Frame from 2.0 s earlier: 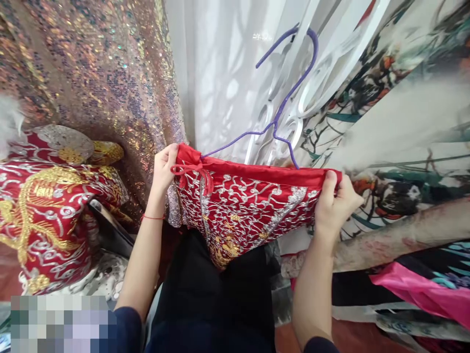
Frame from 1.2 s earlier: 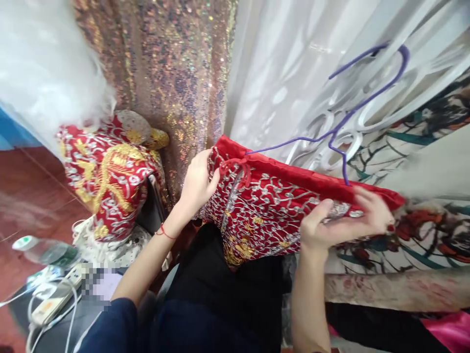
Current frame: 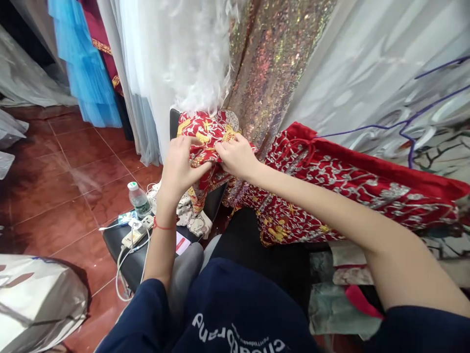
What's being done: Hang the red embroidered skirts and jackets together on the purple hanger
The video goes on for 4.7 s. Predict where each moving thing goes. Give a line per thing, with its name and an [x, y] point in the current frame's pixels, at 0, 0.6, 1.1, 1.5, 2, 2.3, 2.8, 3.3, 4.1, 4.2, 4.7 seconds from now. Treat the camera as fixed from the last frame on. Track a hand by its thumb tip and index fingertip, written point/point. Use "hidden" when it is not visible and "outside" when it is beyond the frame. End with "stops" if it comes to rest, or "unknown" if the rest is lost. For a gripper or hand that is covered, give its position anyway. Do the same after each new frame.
red embroidered jacket: [206, 145] [249, 151] [260, 188] [236, 209] [244, 203] [243, 189] [257, 121] [263, 151] [286, 162] stops
left hand: [207, 162]/[202, 149] [224, 172]/[214, 151] [259, 186]/[248, 195] [249, 164]/[231, 182] [257, 197]/[245, 196] [238, 199]/[233, 196] [261, 130]/[253, 128] [278, 117]/[269, 129] [370, 110]/[340, 115] [383, 111]/[350, 113] [346, 129]/[329, 116]
right hand: [222, 155]/[217, 153] [302, 104]/[300, 107] [291, 150]/[299, 134] [253, 174]/[242, 184] [271, 164]/[263, 165] [251, 145]/[248, 146] [307, 70]/[298, 48] [335, 114]/[326, 116] [387, 156]/[374, 163] [378, 152]/[364, 152] [402, 150]/[384, 158]

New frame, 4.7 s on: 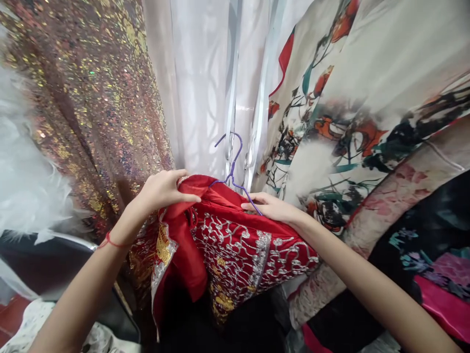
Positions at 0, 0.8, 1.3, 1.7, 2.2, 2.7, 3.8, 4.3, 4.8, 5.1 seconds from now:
red embroidered jacket: [175, 240] [155, 228] [154, 232] [143, 239] [151, 237] [153, 215] [156, 214] [160, 223] [155, 211] [182, 215]
left hand: [200, 200]/[189, 188] [167, 180]/[165, 173] [158, 201]/[151, 199] [146, 191]/[143, 190] [147, 215]/[147, 215] [155, 188]/[149, 187] [148, 194]/[146, 190] [167, 198]/[167, 201] [194, 205]/[194, 192] [272, 220]/[268, 206]
right hand: [241, 207]/[239, 213] [244, 198]/[237, 204] [244, 220]/[243, 220] [241, 216]/[232, 211] [248, 221]/[243, 222] [273, 200]/[279, 206] [246, 218]/[249, 234] [257, 213]/[261, 230] [276, 205]/[279, 219] [276, 219]/[276, 234]

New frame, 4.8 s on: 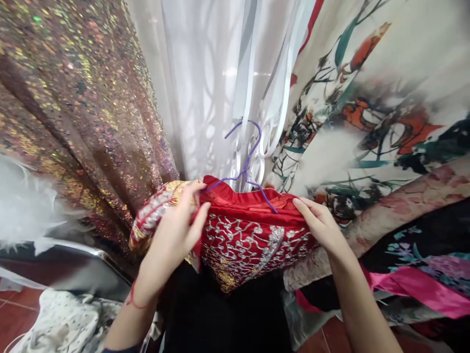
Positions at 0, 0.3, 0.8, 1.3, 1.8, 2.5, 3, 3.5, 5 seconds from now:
red embroidered jacket: [160, 214] [192, 217] [199, 210] [215, 215] [206, 211] [228, 216] [228, 221] [231, 225] [218, 227]
left hand: [205, 207]/[203, 190] [295, 225]/[287, 207] [276, 222]/[271, 210] [275, 206]/[277, 189] [272, 240]/[274, 219] [243, 250]/[240, 243] [234, 243]/[235, 247] [223, 229]/[223, 236] [193, 297]/[196, 286]
right hand: [291, 202]/[290, 214] [292, 218]/[289, 230] [311, 245]/[308, 260] [292, 278]/[296, 281] [295, 268]/[295, 262] [242, 277]/[235, 260] [317, 228]/[311, 238] [308, 246]/[308, 255] [232, 215]/[230, 217]

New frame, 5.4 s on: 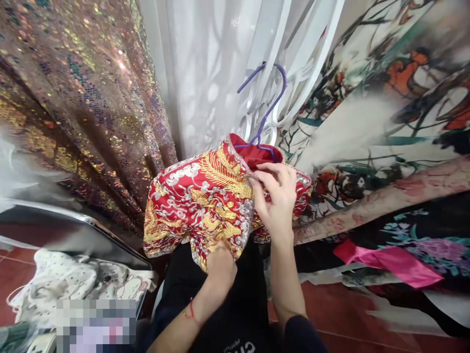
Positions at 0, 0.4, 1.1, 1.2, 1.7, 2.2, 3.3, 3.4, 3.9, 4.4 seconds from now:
red embroidered jacket: [224, 201] [229, 195] [225, 192] [228, 189] [229, 176] stops
left hand: [222, 255]/[220, 245] [211, 221]/[207, 216] [200, 223]/[201, 222] [203, 226]/[205, 226] [207, 242]/[207, 238] [210, 253]/[208, 246] unknown
right hand: [252, 180]/[248, 178] [239, 179]/[238, 179] [233, 242]/[228, 245] [232, 241]/[226, 243] [214, 247]/[211, 245] [219, 250]/[215, 248] [219, 248]/[215, 245] unknown

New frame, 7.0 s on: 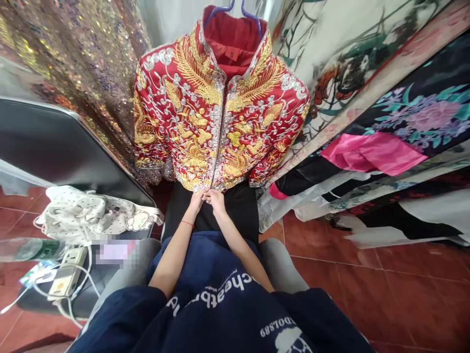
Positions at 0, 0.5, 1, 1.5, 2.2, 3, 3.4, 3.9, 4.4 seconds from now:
left hand: [204, 185]/[206, 184] [212, 190]/[210, 189] [213, 194]/[206, 195] [213, 164]/[213, 167] [210, 154]/[210, 156] [142, 29]/[146, 37] [153, 48]/[151, 69] [146, 63]/[147, 82] [148, 66]/[149, 83]
right hand: [207, 188]/[207, 188] [209, 184]/[210, 185] [216, 153]/[216, 158] [212, 147]/[213, 154] [215, 94]/[216, 104] [305, 72]/[299, 82] [289, 80]/[288, 102] [292, 77]/[293, 101] [288, 83]/[299, 85]

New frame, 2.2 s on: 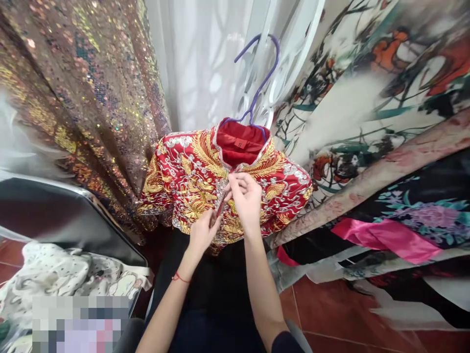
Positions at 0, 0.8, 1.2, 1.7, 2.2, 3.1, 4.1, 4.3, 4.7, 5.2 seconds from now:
red embroidered jacket: [226, 181] [233, 182] [227, 184] [230, 182] [228, 182] [236, 181] [229, 180] [231, 178] [234, 180] [233, 181]
left hand: [218, 216]/[217, 216] [172, 126]/[173, 129] [177, 133]/[172, 145] [169, 146]/[167, 158] [171, 147]/[169, 158] [184, 177]/[169, 159] [217, 230]/[211, 238] [213, 232]/[212, 238] [193, 227]/[189, 235] [198, 180]/[192, 177]
right hand: [230, 175]/[229, 180] [313, 167]/[306, 168] [296, 165]/[295, 179] [297, 160]/[299, 176] [295, 166]/[305, 168] [235, 197]/[231, 210] [211, 237]/[213, 239] [210, 237]/[211, 240] [211, 229]/[211, 239] [255, 154]/[264, 158]

